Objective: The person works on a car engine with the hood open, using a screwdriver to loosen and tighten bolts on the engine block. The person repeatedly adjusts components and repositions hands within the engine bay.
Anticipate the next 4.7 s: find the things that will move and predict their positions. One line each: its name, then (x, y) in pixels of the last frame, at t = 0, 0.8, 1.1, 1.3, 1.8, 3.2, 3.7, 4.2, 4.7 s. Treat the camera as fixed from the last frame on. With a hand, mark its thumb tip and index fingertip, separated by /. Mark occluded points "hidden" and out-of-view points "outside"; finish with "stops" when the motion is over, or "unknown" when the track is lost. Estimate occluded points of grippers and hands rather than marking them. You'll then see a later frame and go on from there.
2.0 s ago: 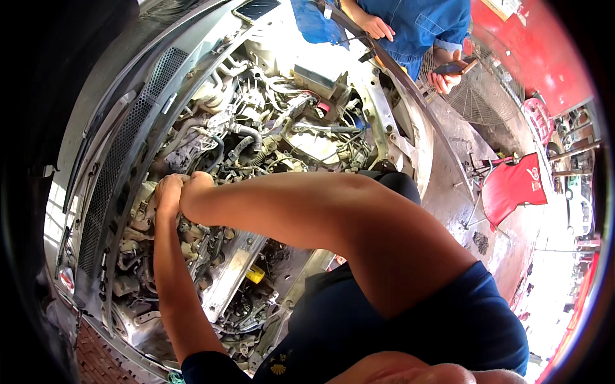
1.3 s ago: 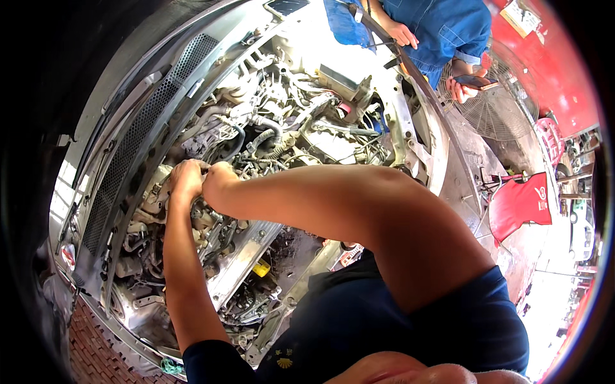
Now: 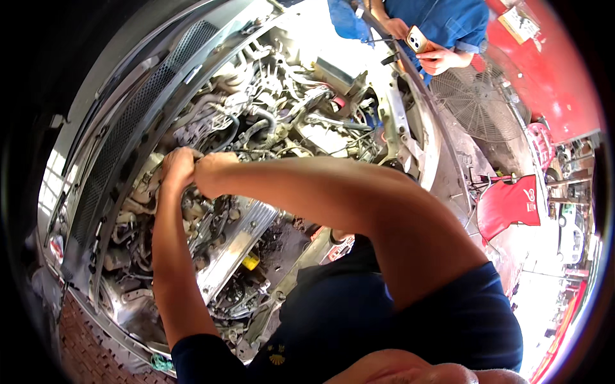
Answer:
teal-handled screwdriver: hidden hidden (214, 155) (217, 164) (228, 164) (270, 187) (270, 188) stops
left hand: (199, 166)/(199, 159) (200, 164)/(204, 151) (207, 159)/(206, 149) (203, 166)/(202, 155) (199, 162)/(202, 152) (192, 165)/(194, 160) stops
right hand: (214, 190)/(212, 183) (217, 173)/(217, 175) (227, 169)/(230, 171) (206, 161)/(208, 170) (212, 164)/(208, 166) (284, 197)/(266, 175) (282, 198)/(265, 175) (282, 200)/(265, 178) (280, 202)/(263, 180)

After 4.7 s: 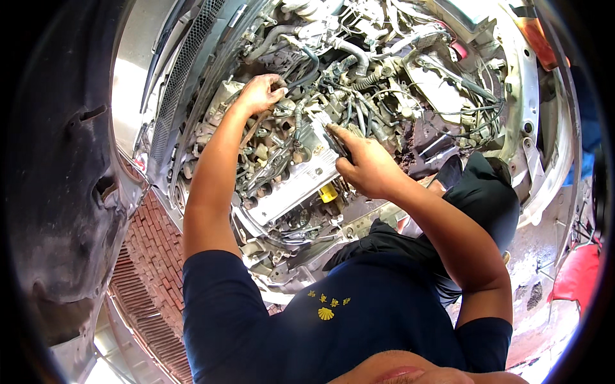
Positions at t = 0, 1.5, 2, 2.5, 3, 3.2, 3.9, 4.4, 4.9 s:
teal-handled screwdriver: (335, 143) (337, 138) (330, 151) (330, 151) (333, 153) (333, 153) (331, 155) (330, 156) (333, 147)
left hand: (284, 91)/(279, 87) (276, 82)/(274, 73) (252, 102)/(250, 92) (250, 101)/(240, 92) (248, 102)/(238, 98) (249, 109)/(240, 103) (270, 101)/(268, 91) (279, 99)/(276, 90) (278, 101)/(275, 88)
right hand: (344, 161)/(335, 128) (340, 156)/(336, 112) (334, 166)/(330, 123) (334, 165)/(329, 124) (332, 168)/(333, 126) (333, 172)/(329, 128) (333, 172)/(327, 132) (329, 169)/(327, 126) (335, 165)/(330, 124)

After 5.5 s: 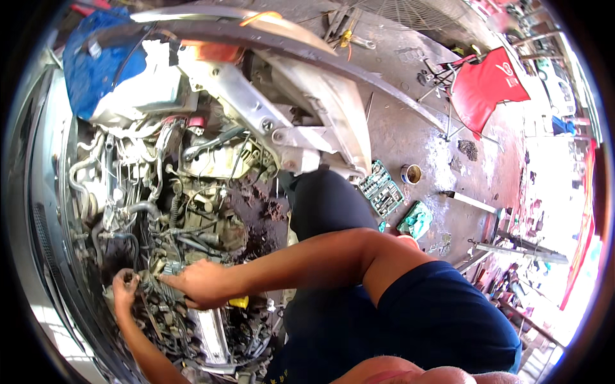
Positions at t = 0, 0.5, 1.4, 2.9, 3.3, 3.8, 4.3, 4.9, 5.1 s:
teal-handled screwdriver: hidden hidden hidden (190, 267) (150, 268) (141, 272) (135, 270) stops
left hand: (136, 276)/(131, 275) (137, 272)/(131, 270) (137, 272)/(131, 266) (134, 264)/(134, 254) (129, 260)/(133, 250) stops
right hand: (192, 300)/(166, 273) (191, 296)/(166, 267) (196, 294)/(171, 269) (202, 281)/(183, 261) (162, 276)/(145, 260) (147, 276)/(136, 264) (150, 271)/(143, 268) (153, 274)/(151, 271) (157, 275)/(155, 270)

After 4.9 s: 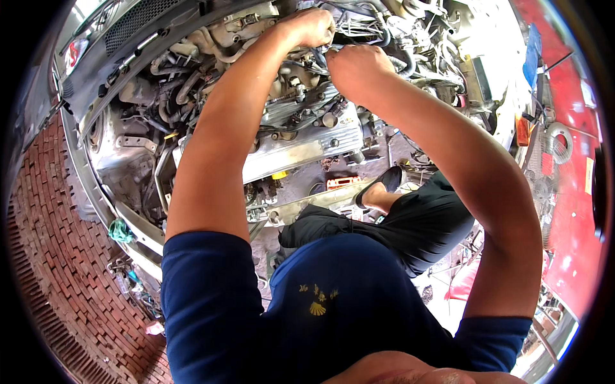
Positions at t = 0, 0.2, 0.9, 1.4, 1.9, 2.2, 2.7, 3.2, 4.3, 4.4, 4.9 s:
teal-handled screwdriver: (332, 48) (335, 47) (335, 50) (335, 51) (334, 47) (340, 56) (349, 71) (353, 62) (442, 124) (449, 122) (447, 123)
left hand: (324, 35)/(326, 40) (325, 36)/(327, 40) (328, 37)/(326, 34) (329, 36)/(327, 38) (325, 32)/(324, 34) (328, 34)/(325, 37) (327, 36)/(318, 37) (323, 35)/(323, 34) (315, 42)/(306, 37) (314, 41)/(306, 38) (310, 36)/(309, 36)
right hand: (349, 75)/(344, 69) (350, 81)/(344, 75) (347, 75)/(342, 74) (349, 75)/(342, 68) (340, 52)/(336, 57) (349, 74)/(340, 70) (329, 61)/(326, 64) (336, 53)/(329, 52) (441, 112)/(433, 83) (448, 111)/(440, 83) (446, 110)/(441, 81)

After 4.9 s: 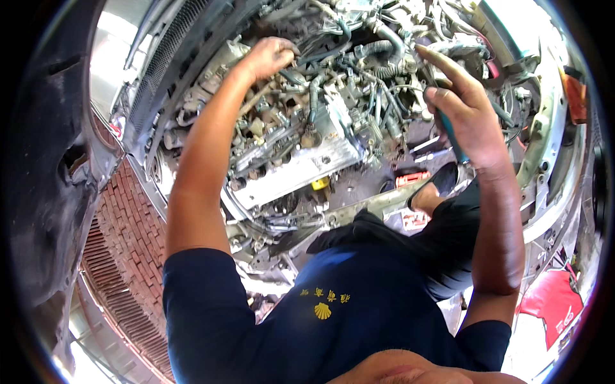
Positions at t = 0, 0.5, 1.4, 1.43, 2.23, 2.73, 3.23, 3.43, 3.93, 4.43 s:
teal-handled screwdriver: (440, 110) (439, 101) (447, 71) (446, 70) (422, 70) (430, 77) (408, 86) (402, 90) (379, 112) (379, 115)
small metal hose clamp: hidden hidden outside outside (354, 64) (399, 93) (384, 93) (349, 82) (313, 78) (313, 73)
left hand: (289, 54)/(293, 52) (311, 37)/(324, 26) outside outside (347, 71)/(342, 49) (398, 104)/(389, 79) (378, 105)/(376, 83) (348, 92)/(341, 72) (315, 83)/(305, 66) (316, 80)/(308, 63)
right hand: (432, 93)/(419, 54) (431, 80)/(425, 44) (440, 74)/(436, 37) (442, 72)/(436, 33) (416, 81)/(405, 69) (408, 84)/(404, 79) (392, 100)/(401, 88) (401, 107)/(399, 77) (390, 122)/(385, 108) (389, 110)/(381, 108)

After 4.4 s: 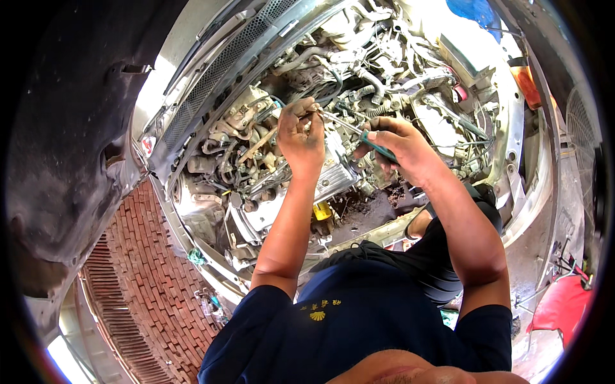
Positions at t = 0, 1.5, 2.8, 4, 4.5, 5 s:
teal-handled screwdriver: (363, 137) (365, 137) (356, 148) (344, 165) (347, 166) (355, 161)
small metal hose clamp: (316, 109) (313, 114) (311, 132) (310, 151) (305, 149) (255, 131)
left hand: (318, 115)/(312, 102) (305, 119)/(306, 102) (304, 133)/(308, 135) (300, 150)/(305, 152) (297, 151)/(302, 152) (246, 132)/(254, 134)
right hand: (370, 132)/(365, 132) (367, 131)/(369, 135) (356, 154)/(358, 138) (345, 169)/(349, 171) (342, 175)/(352, 175) (347, 170)/(353, 172)

